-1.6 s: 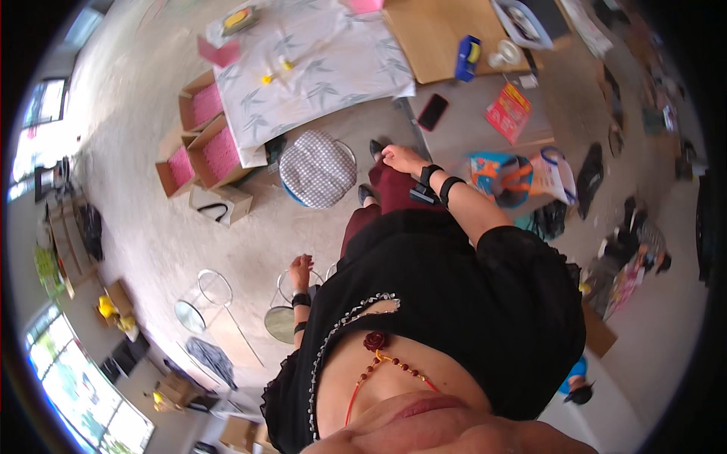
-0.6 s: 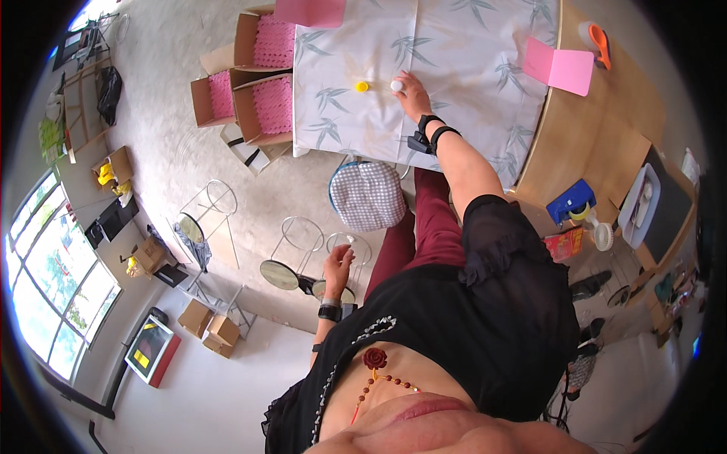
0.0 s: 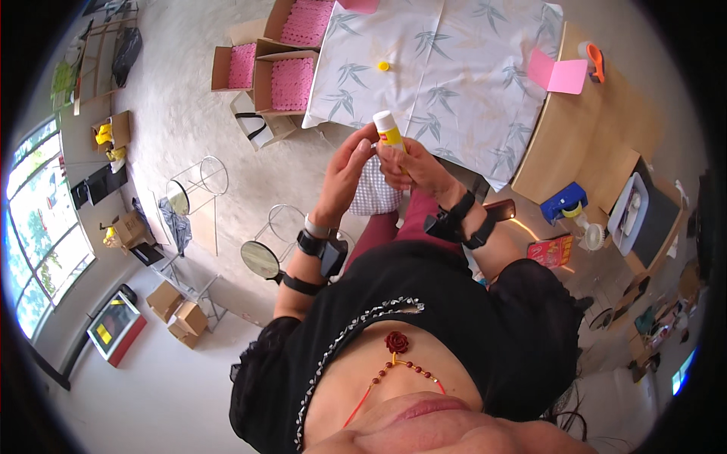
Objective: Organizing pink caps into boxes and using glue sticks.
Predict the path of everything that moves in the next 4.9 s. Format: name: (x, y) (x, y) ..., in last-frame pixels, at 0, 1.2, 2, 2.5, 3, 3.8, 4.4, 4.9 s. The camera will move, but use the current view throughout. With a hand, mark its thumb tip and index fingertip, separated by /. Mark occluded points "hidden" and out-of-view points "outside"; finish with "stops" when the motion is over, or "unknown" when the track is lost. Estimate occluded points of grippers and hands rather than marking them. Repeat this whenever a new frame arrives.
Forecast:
yellow glue stick: (390, 134) (275, 306) (274, 277) (281, 283) (312, 256) (440, 128) (449, 132) (412, 187)
yellow glue stick cap: (384, 66) (384, 66) (384, 66) (384, 66) (384, 66) (384, 66) (406, 90) (402, 154)
left hand: (366, 143)/(378, 127) (262, 259)/(281, 239) (270, 253)/(292, 221) (304, 268)/(298, 242) (328, 240)/(346, 211) (384, 79)/(373, 67) (407, 89)/(411, 85) (393, 149)/(401, 145)
right hand: (388, 153)/(385, 159) (316, 290)/(306, 288) (315, 262)/(317, 250) (320, 262)/(321, 255) (347, 250)/(347, 247) (435, 150)/(438, 152) (440, 156)/(442, 157) (407, 202)/(412, 200)

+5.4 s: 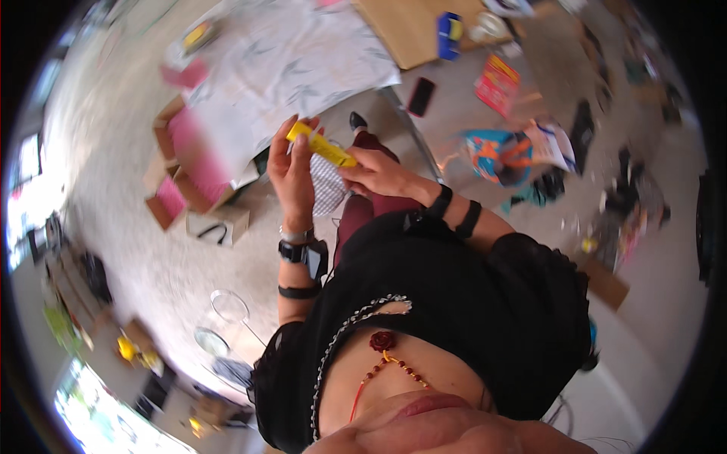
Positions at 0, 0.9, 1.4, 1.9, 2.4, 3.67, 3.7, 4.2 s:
yellow glue stick: (325, 148) (450, 97) (448, 108) (445, 118) (421, 126) (419, 144) (418, 143) (410, 149)
yellow glue stick cap: (298, 132) (439, 77) (441, 94) (439, 104) (410, 112) (408, 131) (408, 130) (400, 138)
red printed packet: (498, 85) (498, 85) (498, 85) (498, 85) (498, 85) (529, 94) (527, 93) (523, 91)
left hand: (303, 137)/(297, 116) (460, 92)/(439, 63) (457, 106)/(442, 84) (449, 114)/(436, 97) (420, 117)/(404, 104) (418, 136)/(402, 125) (418, 136)/(402, 126) (410, 140)/(394, 135)
right hand: (342, 172)/(345, 174) (448, 115)/(442, 120) (447, 117)/(437, 115) (447, 128)/(436, 126) (465, 98)/(460, 101) (517, 117)/(514, 111) (517, 115)/(513, 110) (492, 88)/(503, 87)

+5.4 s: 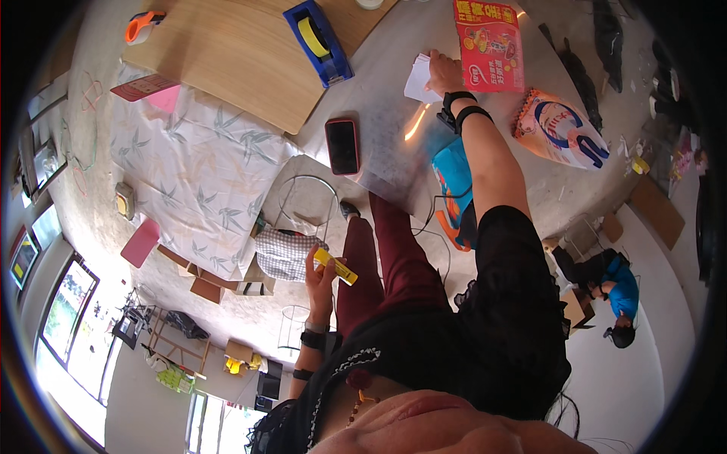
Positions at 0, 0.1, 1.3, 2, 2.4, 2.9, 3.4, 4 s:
yellow glue stick: (337, 267) (337, 268) (430, 349) (530, 353) (547, 342) (586, 317) (591, 317) (594, 326)
yellow glue stick cap: (321, 255) (321, 257) (439, 343) (538, 350) (552, 340) (591, 315) (596, 314) (598, 323)
white paper slips: (423, 78) (422, 84) (455, 359) (530, 350) (540, 348) (569, 357) (562, 334) (566, 335)
left hand: (331, 263)/(318, 246) (330, 265)/(316, 248) (441, 352)/(442, 345) (529, 355)/(533, 350) (544, 347)/(548, 341) (584, 320)/(586, 315) (590, 317)/(591, 312) (592, 326)/(594, 321)
right hand: (428, 83)/(433, 59) (431, 86)/(434, 66) (460, 358)/(471, 343) (531, 353)/(535, 343) (537, 348)/(543, 344) (567, 360)/(569, 358) (561, 336)/(561, 332) (568, 330)/(565, 325)

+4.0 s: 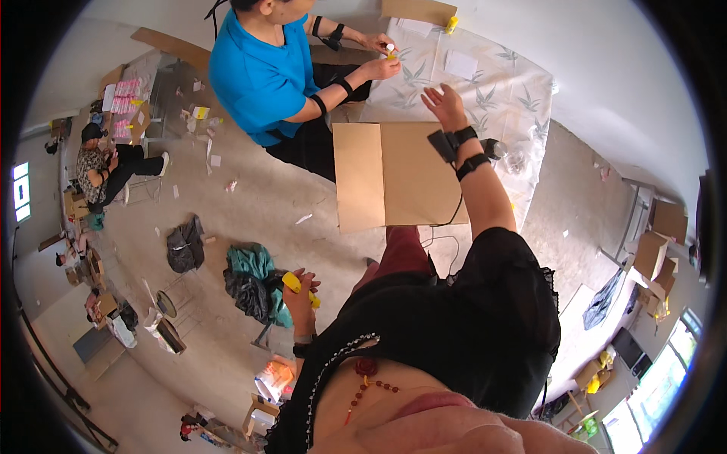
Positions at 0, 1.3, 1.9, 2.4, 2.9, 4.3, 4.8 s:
yellow glue stick: (302, 291) (334, 414) (343, 436) (367, 446) (354, 452) (304, 450) (303, 442)
yellow glue stick cap: (291, 280) (329, 410) hidden hidden hidden hidden hidden
left hand: (308, 276)/(303, 271) (330, 411)/(330, 403) (347, 433)/(345, 429) (370, 443)/(369, 439) (355, 451)/(354, 447) (315, 451)/(314, 447) (296, 439)/(295, 437)
right hand: (442, 86)/(440, 86) (304, 388)/(307, 386) (339, 431)/(341, 429) (364, 440)/(365, 438) (349, 447)/(349, 444) (301, 446)/(301, 443) (302, 438)/(304, 435)

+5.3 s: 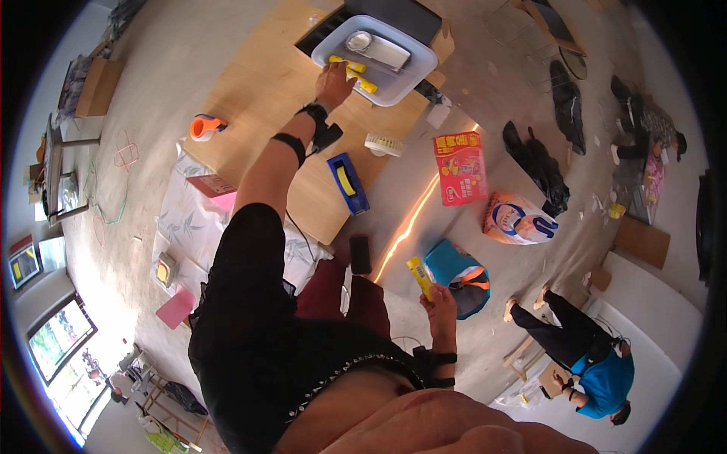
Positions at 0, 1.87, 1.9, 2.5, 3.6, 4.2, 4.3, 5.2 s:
yellow glue stick: (423, 280) (392, 109) (390, 107) (383, 87) hidden hidden hidden hidden
pair of yellow glue sticks: (353, 74) (321, 209) (318, 218) (322, 263) (350, 397) (328, 437) (325, 444) outside
left hand: (355, 78)/(347, 64) (327, 215)/(319, 201) (326, 230)/(319, 217) (327, 278)/(321, 268) (363, 411)/(350, 404) (340, 445)/(332, 440) (335, 451)/(328, 446) outside
right hand: (435, 289)/(433, 285) (408, 115)/(405, 117) (406, 112)/(403, 114) (406, 113)/(409, 106) (368, 395)/(364, 389) (354, 426)/(346, 421) (344, 433)/(339, 428) (290, 453)/(290, 451)

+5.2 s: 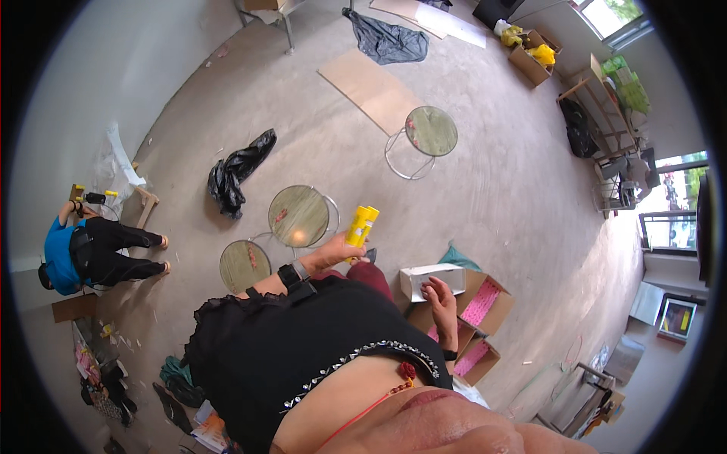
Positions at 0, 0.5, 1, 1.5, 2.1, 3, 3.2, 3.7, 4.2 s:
pair of yellow glue sticks: (360, 228) (446, 162) (547, 127) (574, 106) (594, 90) (601, 72) (598, 70) (587, 66) (591, 68)
left hand: (365, 253)/(368, 243) (454, 178)/(449, 175) (552, 134)/(547, 137) (580, 116)/(575, 116) (597, 94)/(594, 96) (604, 74)/(601, 75) (601, 72)/(598, 74) (587, 69)/(585, 64) (590, 71)/(591, 65)
right hand: (430, 289)/(430, 278) (502, 209)/(499, 202) (562, 182)/(558, 178) (587, 141)/(584, 138) (588, 157)/(587, 159) (601, 136)/(599, 136) (599, 139)/(597, 140) (595, 124)/(593, 126) (589, 119)/(586, 121)

